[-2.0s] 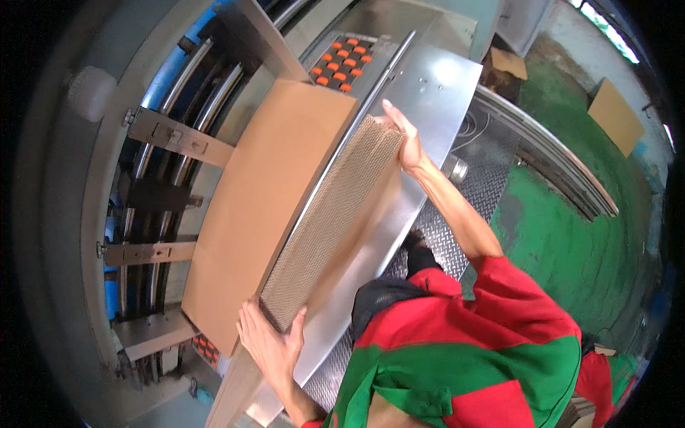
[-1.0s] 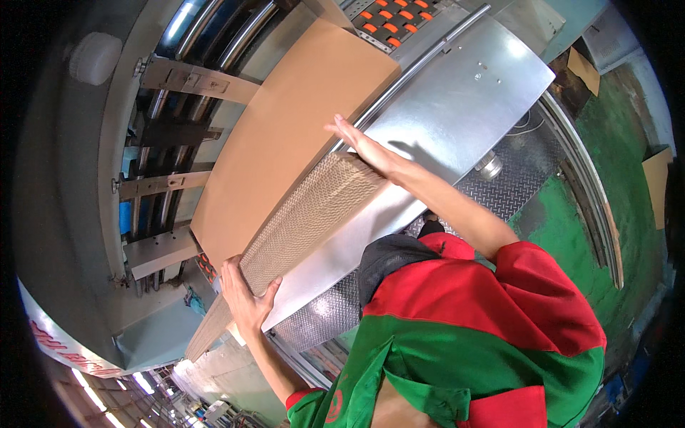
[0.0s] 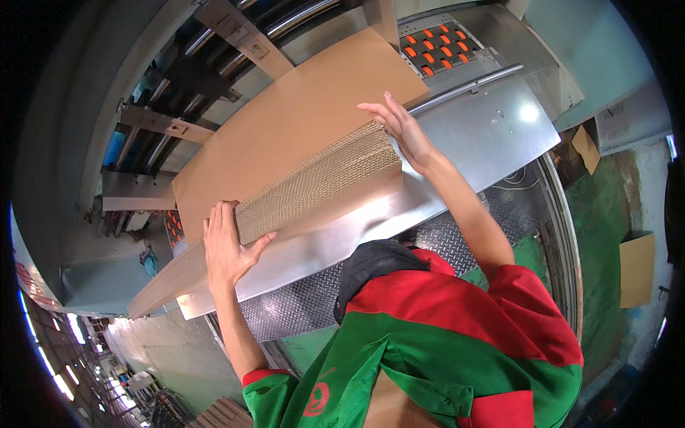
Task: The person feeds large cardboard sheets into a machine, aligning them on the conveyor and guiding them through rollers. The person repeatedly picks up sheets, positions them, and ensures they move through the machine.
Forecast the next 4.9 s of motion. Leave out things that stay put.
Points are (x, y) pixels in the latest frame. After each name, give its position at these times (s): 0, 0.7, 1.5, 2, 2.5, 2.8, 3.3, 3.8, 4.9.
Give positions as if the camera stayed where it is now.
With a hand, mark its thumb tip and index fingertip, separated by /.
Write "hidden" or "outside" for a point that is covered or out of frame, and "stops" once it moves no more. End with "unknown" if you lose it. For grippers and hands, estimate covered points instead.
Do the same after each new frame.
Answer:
stack of brown corrugated cardboard sheets: (273, 214) (273, 216) (250, 236) (275, 185) (263, 174) (275, 171) (272, 150) (272, 130) (278, 127)
left hand: (272, 236)/(237, 203) (278, 231)/(241, 202) (213, 288)/(224, 285) (264, 252)/(269, 224) (268, 243)/(274, 221) (263, 238)/(275, 227) (245, 212)/(270, 211) (251, 195)/(272, 190) (254, 186)/(260, 180)
right hand: (382, 98)/(356, 113) (415, 166)/(414, 141) (507, 79)/(496, 56) unknown

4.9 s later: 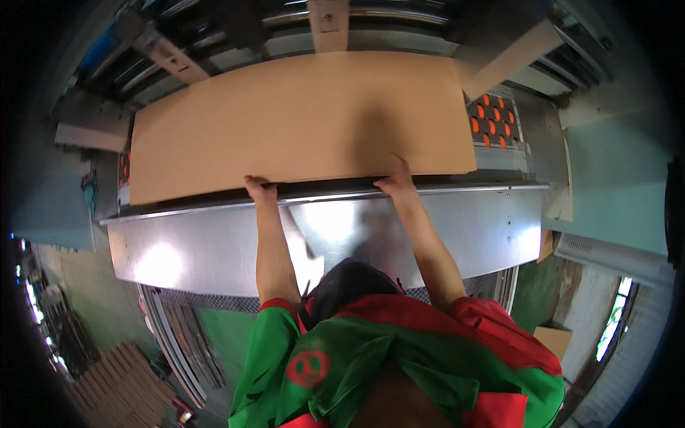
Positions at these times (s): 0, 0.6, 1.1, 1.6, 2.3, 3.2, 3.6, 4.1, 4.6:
stack of brown corrugated cardboard sheets: (300, 120) (314, 126) (313, 121) (310, 123) (287, 117) (289, 113) (287, 121) (292, 113) (289, 108)
left hand: (243, 172)/(250, 164) (241, 173)/(251, 164) (247, 162)/(254, 159) (251, 165)/(255, 163) (179, 178)/(191, 177) (174, 179)/(193, 194) (170, 182)/(192, 193) (204, 174)/(219, 175) (220, 157)/(229, 157)
right hand: (393, 150)/(389, 156) (400, 146)/(392, 161) (392, 148)/(390, 155) (397, 147)/(391, 145) (364, 142)/(363, 143) (380, 146)/(379, 149) (375, 147)/(375, 147) (351, 149)/(353, 150) (291, 227)/(305, 215)

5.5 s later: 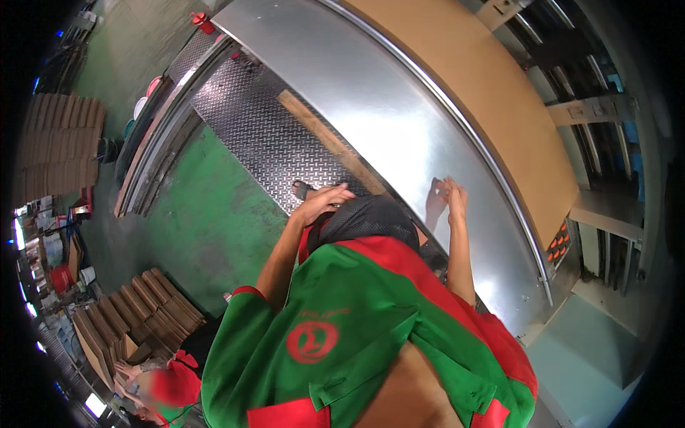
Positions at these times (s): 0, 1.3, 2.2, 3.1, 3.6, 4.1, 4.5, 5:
left hand: (341, 184)/(349, 195) (191, 100)/(204, 97) (193, 66)/(206, 70) (197, 59)/(210, 55) (195, 66)/(208, 62) (210, 58)/(223, 56) (237, 58)/(247, 65) (236, 64)/(246, 72)
right hand: (447, 179)/(445, 179) (388, 122)/(414, 133) (388, 117)/(412, 139) (396, 126)/(414, 146) (395, 119)/(414, 138) (392, 103)/(413, 119) (392, 92)/(414, 107) (397, 101)/(417, 117)

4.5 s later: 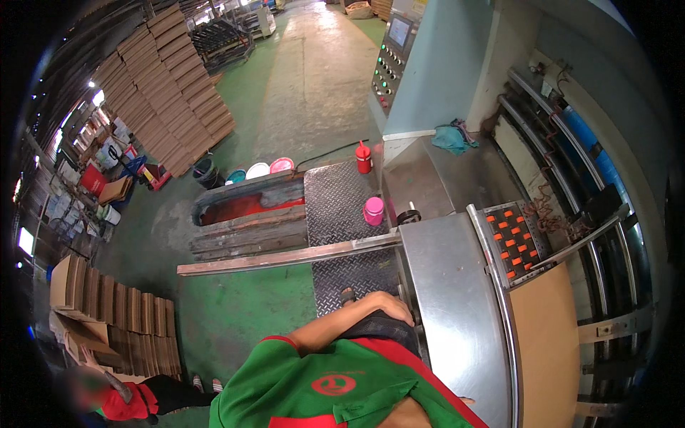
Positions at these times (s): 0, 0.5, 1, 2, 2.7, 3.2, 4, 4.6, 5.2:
left hand: (412, 326)/(411, 325) (405, 324)/(405, 328) (401, 326)/(401, 330) (417, 324)/(416, 332) (454, 243)/(459, 240) (467, 218)/(477, 215) (472, 235)/(475, 233) (490, 232)/(497, 224) (484, 235)/(493, 225)
right hand: (485, 381)/(491, 395) (484, 387)/(488, 402) (478, 394)/(481, 410) (462, 399)/(466, 414) (332, 344)/(329, 342) (325, 330)/(324, 326) (299, 280)/(293, 277) (299, 277)/(296, 272) (299, 277)/(296, 272)

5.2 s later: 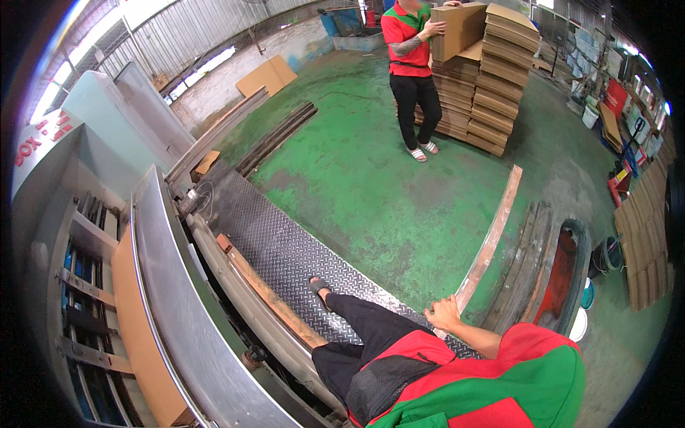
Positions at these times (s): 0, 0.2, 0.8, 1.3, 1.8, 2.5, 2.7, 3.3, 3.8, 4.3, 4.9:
left hand: outside outside outside outside outside (214, 375)/(224, 381) (216, 373)/(227, 380) (215, 368)/(227, 377) (218, 362)/(225, 369) (217, 364)/(225, 373) (219, 363)/(228, 374)
right hand: (426, 312)/(435, 313) (426, 312)/(436, 312) (427, 313)/(437, 313) (428, 314)/(437, 314) (428, 314)/(437, 313) (435, 305)/(442, 304) (437, 302)/(445, 300) (439, 298)/(448, 295) stops

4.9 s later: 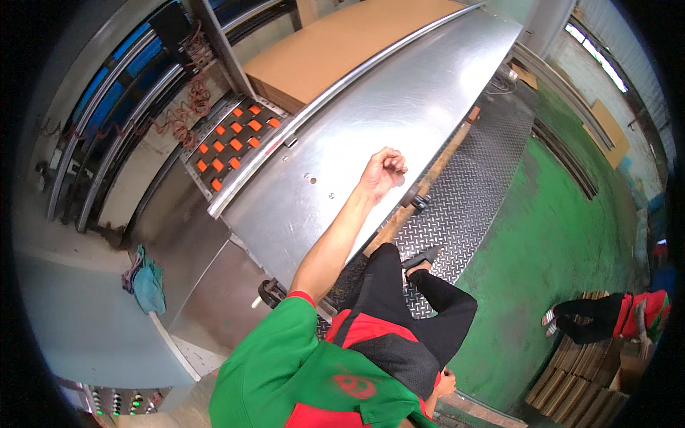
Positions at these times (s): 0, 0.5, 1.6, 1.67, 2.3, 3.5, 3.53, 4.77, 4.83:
left hand: (397, 152)/(382, 163) (396, 153)/(383, 163) (436, 199)/(430, 191) (436, 201)/(430, 191) (435, 182)/(431, 189) (427, 185)/(434, 169) (427, 179)/(433, 163) (397, 147)/(394, 142) (390, 144)/(388, 142)

